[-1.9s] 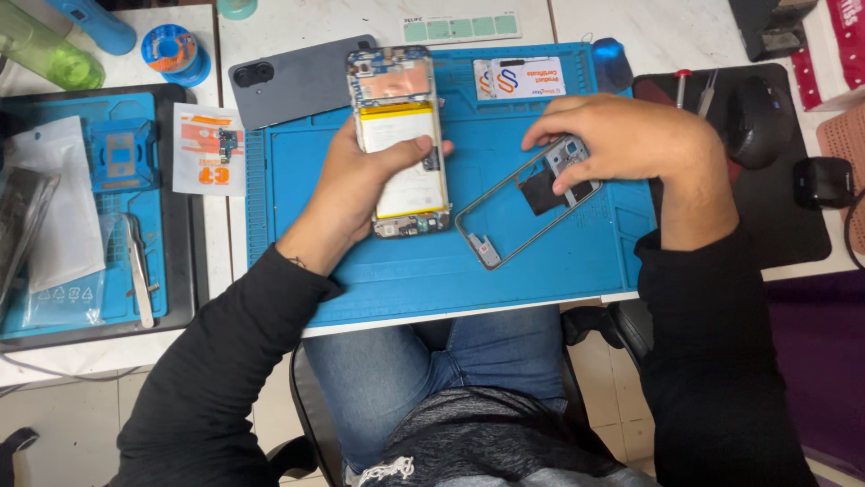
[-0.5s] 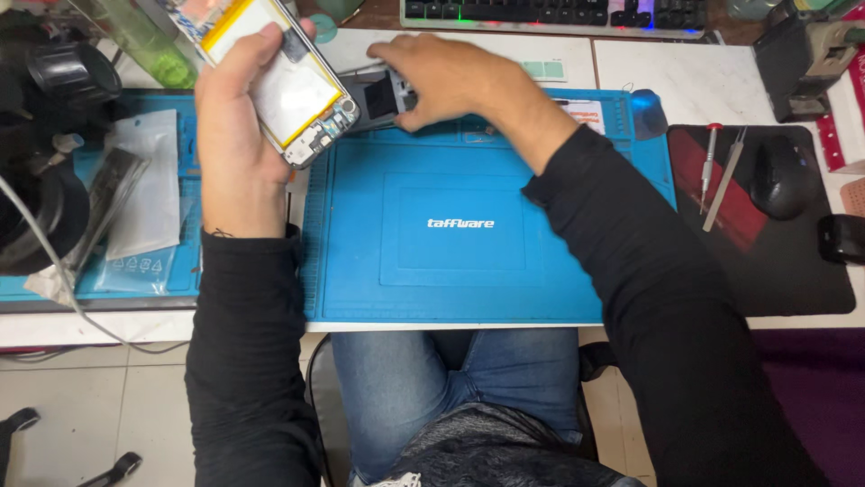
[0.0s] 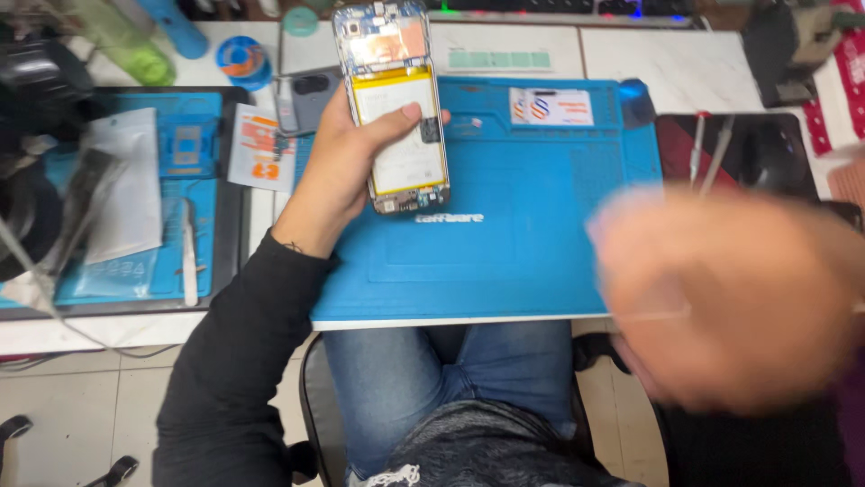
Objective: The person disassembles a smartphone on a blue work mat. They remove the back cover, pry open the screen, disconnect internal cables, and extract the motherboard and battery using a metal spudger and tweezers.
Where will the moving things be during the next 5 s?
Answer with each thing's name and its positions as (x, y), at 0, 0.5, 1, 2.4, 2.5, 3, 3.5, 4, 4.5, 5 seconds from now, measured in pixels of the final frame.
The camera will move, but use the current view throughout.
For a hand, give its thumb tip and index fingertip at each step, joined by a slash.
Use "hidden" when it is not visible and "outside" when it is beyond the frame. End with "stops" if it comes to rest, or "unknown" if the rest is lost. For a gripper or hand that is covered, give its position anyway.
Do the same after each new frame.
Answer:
opened smartphone body with battery: (396, 108) (455, 165) (473, 184) (473, 191) (471, 194) (481, 199) (485, 189) (493, 214) (504, 209) (512, 219)
straight metal tweezers: (716, 156) (716, 156) (716, 156) (716, 156) (716, 156) (716, 156) (716, 156) (716, 156) (716, 156) (671, 141)
blue motherboard with copper shield: (385, 41) (456, 107) (478, 131) (479, 140) (476, 143) (479, 149) (468, 146) (452, 216) (460, 215) (467, 218)
left hand: (414, 111)/(409, 70) (463, 166)/(475, 131) (480, 186)/(495, 154) (470, 171)/(489, 157) (465, 165)/(487, 158) (464, 173)/(464, 132) (461, 189)/(456, 136) (451, 261)/(452, 178) (451, 258)/(448, 179) (458, 253)/(462, 180)
right hand: (604, 339)/(574, 313) (682, 472)/(676, 462) (514, 166)/(511, 147) (504, 180)/(505, 162) (501, 182)/(502, 165) (501, 190)/(512, 124) (479, 229)/(510, 136) (509, 253)/(477, 173) (713, 123)/(730, 104) (660, 92)/(652, 67)

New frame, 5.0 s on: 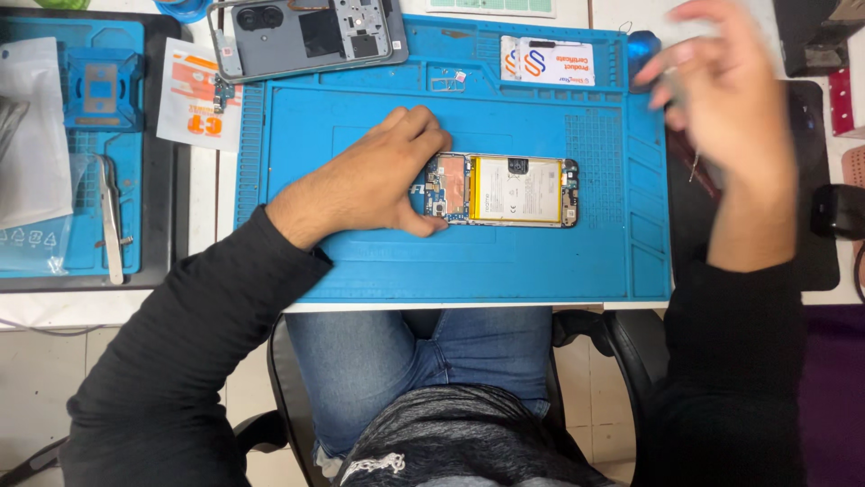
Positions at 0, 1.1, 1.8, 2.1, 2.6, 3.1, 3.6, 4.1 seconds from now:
opened smartphone body with battery: (497, 191) (452, 151) (404, 197) (430, 214) stops
straight metal tweezers: (687, 115) (585, 199) (548, 161) (571, 146) (579, 148) (599, 143) (588, 148) (589, 146)
blue motherboard with copper shield: (447, 187) (432, 95) (433, 144) (451, 158) stops
left hand: (437, 225)/(444, 144) (431, 122)/(420, 69) (424, 145)/(427, 103) (453, 160)/(439, 125) stops
right hand: (673, 51)/(668, 20) (529, 146)/(513, 148) (512, 163)/(509, 151) (514, 159)/(506, 151) (519, 161)/(506, 154) (524, 160)/(503, 150) (523, 164)/(500, 154) (510, 167)/(495, 154)

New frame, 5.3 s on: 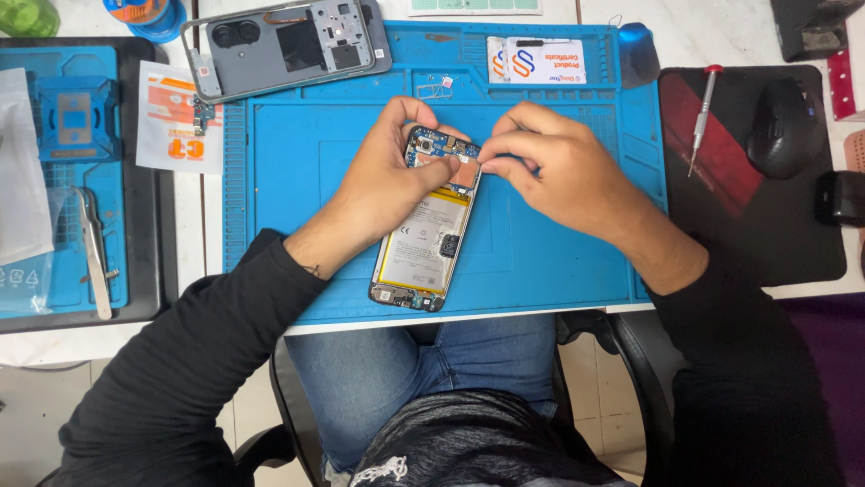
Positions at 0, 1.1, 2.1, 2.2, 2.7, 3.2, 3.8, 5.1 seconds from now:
opened smartphone body with battery: (427, 219) (435, 195) (462, 197) (463, 198) (465, 198) (466, 200) (455, 197) (450, 196)
straight metal tweezers: (532, 168) hidden (521, 181) (520, 180) (512, 173) (499, 170) hidden hidden
blue motherboard with copper shield: (445, 160) (436, 135) (460, 134) (462, 135) (462, 137) (458, 138) (451, 137) (449, 137)
left hand: (455, 161)/(434, 127) (447, 138)/(423, 100) (443, 191)/(457, 90) (443, 191)/(457, 91) (444, 193)/(459, 91) (449, 192)/(462, 93) (458, 150)/(457, 117) (456, 166)/(457, 124)
right hand: (488, 169)/(488, 158) (548, 129)/(522, 98) (484, 189)/(478, 156) (484, 188)/(482, 157) (481, 183)/(474, 153) (469, 185)/(468, 157) (588, 80)/(568, 71) (596, 77)/(591, 108)

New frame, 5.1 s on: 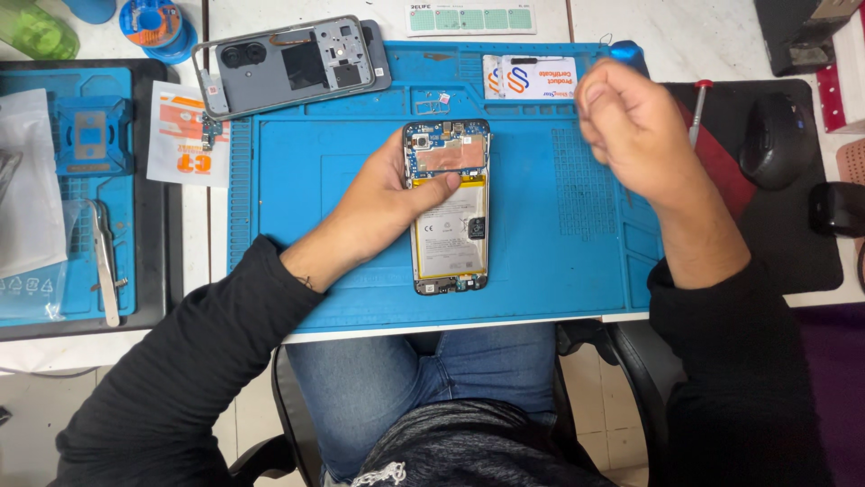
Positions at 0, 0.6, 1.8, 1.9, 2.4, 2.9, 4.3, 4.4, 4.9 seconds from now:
straight metal tweezers: hidden (608, 125) (600, 180) (599, 182) (585, 192) (581, 211) (564, 154) (549, 155) (652, 100)
blue motherboard with copper shield: (447, 150) (443, 140) (443, 142) (443, 143) (439, 141) (441, 141) (457, 142) (459, 145) (544, 90)
left hand: (454, 178)/(455, 137) (450, 173)/(449, 125) (453, 175)/(445, 123) (453, 175)/(444, 123) (448, 168)/(445, 128) (445, 171)/(452, 125) (457, 177)/(451, 124) (460, 181)/(454, 128) (459, 196)/(456, 123)
right hand: (589, 92)/(585, 122) (616, 74)/(610, 115) (510, 174)/(536, 163) (508, 174)/(535, 163) (498, 177)/(526, 168) (498, 187)/(522, 177) (519, 156)/(533, 125) (495, 164)/(518, 130) (592, 89)/(627, 68)

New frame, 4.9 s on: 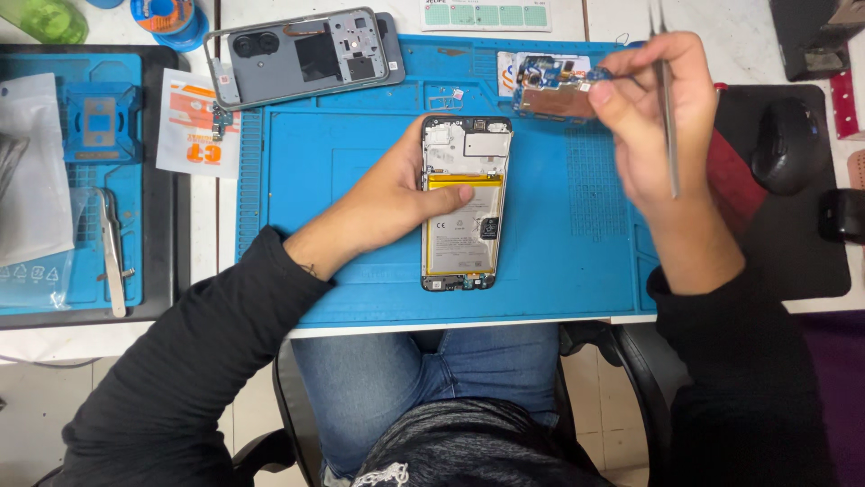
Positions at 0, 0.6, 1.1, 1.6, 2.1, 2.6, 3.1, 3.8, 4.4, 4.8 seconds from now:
opened smartphone body with battery: (462, 203) (466, 205) (467, 204) (468, 204) (446, 182) (436, 188) (281, 26) (363, 93) (366, 150) (376, 156)
straight metal tweezers: (666, 101) (667, 82) (633, 97) (626, 103) (645, 101) (646, 129) (628, 116) (639, 99) (605, 120) (610, 133)
blue motherboard with copper shield: (557, 89) (570, 90) (554, 127) (549, 129) (545, 117) (535, 120) (526, 121) (558, 124) (510, 137) (500, 146)
left hand: (468, 194)/(467, 120) (449, 212)/(476, 128) (452, 209)/(476, 122) (452, 208)/(476, 125) (431, 189)/(447, 95) (422, 180)/(419, 114) (254, 17)/outside (342, 111)/(286, 54) (332, 184)/(276, 165) (435, 179)/(428, 87)
right hand: (606, 89)/(642, 69) (605, 76)/(635, 58) (579, 101)/(595, 79) (572, 105)/(587, 82) (581, 97)/(608, 80) (576, 114)/(611, 99) (563, 109)/(590, 87) (580, 99)/(587, 77) (542, 120)/(556, 97) (539, 131)/(556, 107)

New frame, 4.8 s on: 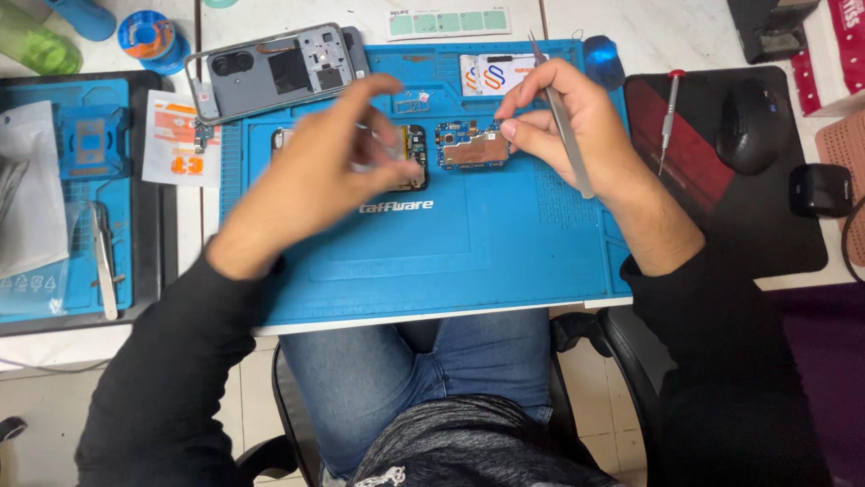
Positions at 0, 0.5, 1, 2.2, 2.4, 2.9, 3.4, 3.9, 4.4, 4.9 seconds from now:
straight metal tweezers: (561, 119) (550, 136) (545, 152) (528, 117) stops
blue motherboard with copper shield: (472, 143) (464, 165) (472, 193) (463, 207) (458, 207) (464, 206) stops
tiny camera module: (472, 127) (465, 150) (473, 177) hidden hidden (471, 182) (485, 173) (474, 182) (473, 179) (464, 168)
left hand: (409, 178)/(395, 91) (452, 196)/(453, 143) (456, 221)/(461, 171) (457, 239)/(455, 184) (458, 238)/(454, 186) (458, 240)/(453, 187) (466, 211)/(461, 168) (467, 198)/(464, 177) (463, 195)/(462, 176) (440, 185)/(442, 162)
right hand: (510, 127)/(523, 103) (544, 126)/(533, 123) (576, 151)/(555, 134) (471, 208)/(468, 192) (467, 210)/(475, 199) (482, 182)/(481, 173) (503, 161)/(487, 166) (495, 170)/(478, 174) (492, 167)/(474, 169) (476, 170)/(469, 159)

